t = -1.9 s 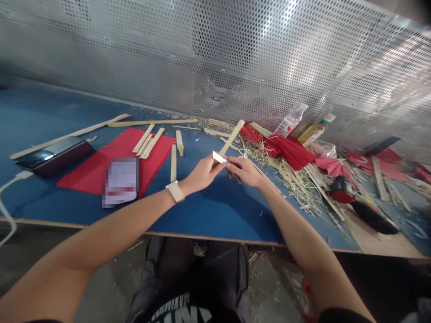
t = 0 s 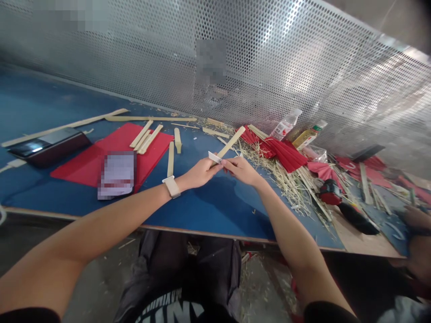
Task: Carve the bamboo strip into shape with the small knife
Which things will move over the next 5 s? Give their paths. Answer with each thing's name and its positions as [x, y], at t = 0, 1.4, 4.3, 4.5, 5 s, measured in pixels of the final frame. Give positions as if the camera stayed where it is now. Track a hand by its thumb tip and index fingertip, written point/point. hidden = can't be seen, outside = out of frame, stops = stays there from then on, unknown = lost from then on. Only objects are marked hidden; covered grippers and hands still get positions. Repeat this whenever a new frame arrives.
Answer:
flat bamboo strip: [228, 146] [227, 142] [217, 142] stops
small red-handled knife: [224, 163] [223, 160] [121, 151] stops
left hand: [225, 163]/[219, 172] [223, 161]/[216, 168] [213, 154]/[214, 159] stops
right hand: [219, 159]/[227, 174] [220, 155]/[225, 170] [134, 162]/[127, 159] [132, 162]/[126, 158] [130, 162]/[126, 158]

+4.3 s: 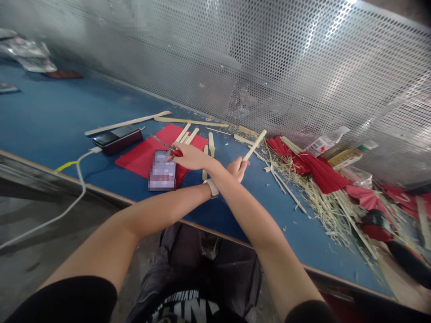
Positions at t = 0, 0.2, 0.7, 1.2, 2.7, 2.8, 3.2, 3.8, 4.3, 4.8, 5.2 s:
flat bamboo strip: [252, 150] [252, 150] [252, 149] [251, 149] [260, 145] [263, 148] [266, 151] [269, 148] [269, 148] [269, 148] [266, 141]
small red-handled knife: [169, 148] [169, 148] [169, 148] [168, 159] [265, 164] [260, 166] [262, 171] [263, 168] [263, 168] [262, 166] [279, 158]
left hand: [246, 161]/[245, 166] [245, 161]/[247, 167] [245, 162]/[247, 166] [245, 161]/[246, 166] [258, 163]/[252, 167] [260, 166]/[251, 169] [260, 171]/[253, 172] [263, 168]/[249, 169] [262, 168]/[249, 169] [261, 166]/[251, 167] [260, 156]/[253, 164]
right hand: [176, 159]/[173, 155] [175, 159]/[172, 155] [174, 159]/[172, 155] [178, 175]/[174, 173] [261, 166]/[258, 168] [260, 165]/[257, 171] [260, 170]/[262, 181] [263, 166]/[263, 180] [264, 165]/[262, 179] [264, 163]/[258, 176] [281, 156]/[267, 167]

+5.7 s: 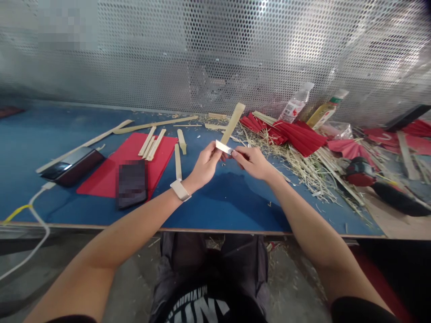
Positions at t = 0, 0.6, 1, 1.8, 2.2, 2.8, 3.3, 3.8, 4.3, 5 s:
left hand: [224, 146]/[224, 153] [232, 158]/[223, 158] [231, 157]/[222, 161] [230, 156]/[222, 157] [232, 153]/[217, 160] [235, 160]/[221, 160] [233, 158]/[220, 162] [232, 153]/[216, 161] [237, 157]/[224, 159] [231, 159]/[224, 162]

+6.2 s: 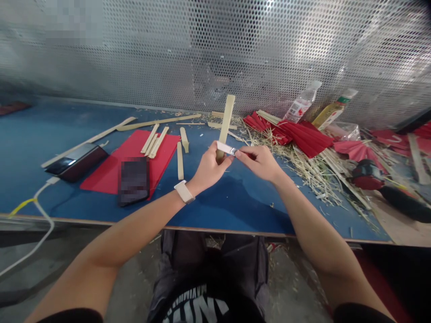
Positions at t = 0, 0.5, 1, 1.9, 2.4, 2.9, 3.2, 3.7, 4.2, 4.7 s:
flat bamboo strip: [226, 126] [233, 130] [233, 130] [233, 128] [231, 130] [235, 133] [237, 135] [231, 137] [226, 137] [230, 139]
small red-handled knife: [236, 153] [236, 155] [235, 155] [234, 149] [235, 146] [244, 142] [246, 142] [245, 142] [240, 147] [235, 152]
left hand: [236, 154]/[223, 155] [240, 158]/[226, 160] [235, 158]/[227, 158] [233, 152]/[218, 160] [234, 148]/[213, 162] unknown
right hand: [232, 152]/[243, 164] [233, 156]/[240, 166] [232, 154]/[242, 166] [232, 147]/[243, 164] [233, 145]/[239, 163] [242, 140]/[238, 152] [243, 141]/[241, 155] [243, 139]/[244, 152] [236, 147]/[241, 156] [232, 154]/[241, 164]

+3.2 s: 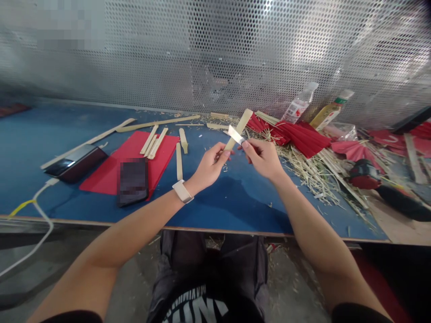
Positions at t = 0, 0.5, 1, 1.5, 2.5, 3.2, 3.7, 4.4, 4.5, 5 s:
flat bamboo strip: [235, 135] [230, 138] [225, 138] [228, 139] [227, 136] [230, 138] [228, 136] [229, 139] [229, 139] [225, 136]
small red-handled knife: [244, 143] [243, 142] [238, 147] [234, 153] [235, 154] [236, 154] [234, 154] [234, 156] [234, 155] [233, 151]
left hand: [232, 149]/[231, 154] [227, 152]/[227, 154] [224, 152]/[224, 153] [230, 155]/[226, 155] [234, 155]/[223, 156] [236, 156]/[224, 159] [232, 157]/[223, 157] [236, 157]/[222, 163] [237, 157]/[222, 163] [236, 153]/[218, 161]
right hand: [241, 142]/[239, 156] [241, 140]/[242, 153] [234, 148]/[240, 157] [230, 155]/[240, 165] [232, 155]/[244, 165] [232, 156]/[246, 166] [233, 155]/[245, 165] [231, 156]/[245, 167] [232, 156]/[245, 167] [229, 151]/[236, 165]

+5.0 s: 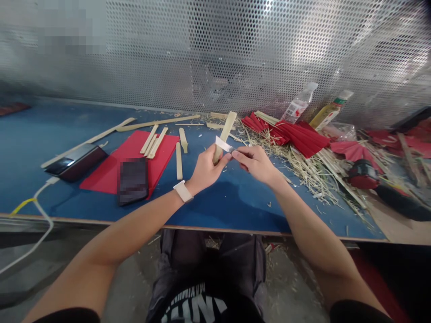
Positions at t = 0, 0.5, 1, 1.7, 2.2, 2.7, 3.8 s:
left hand: [235, 153]/[217, 161] [231, 145]/[228, 150] [236, 158]/[224, 157] [233, 158]/[225, 156] [234, 158]/[224, 158] [233, 156]/[221, 157] [234, 153]/[212, 160]
right hand: [229, 150]/[236, 164] [233, 150]/[244, 162] [231, 155]/[245, 165] [232, 155]/[246, 166] [230, 156]/[244, 167] [228, 153]/[242, 166] [229, 150]/[242, 165]

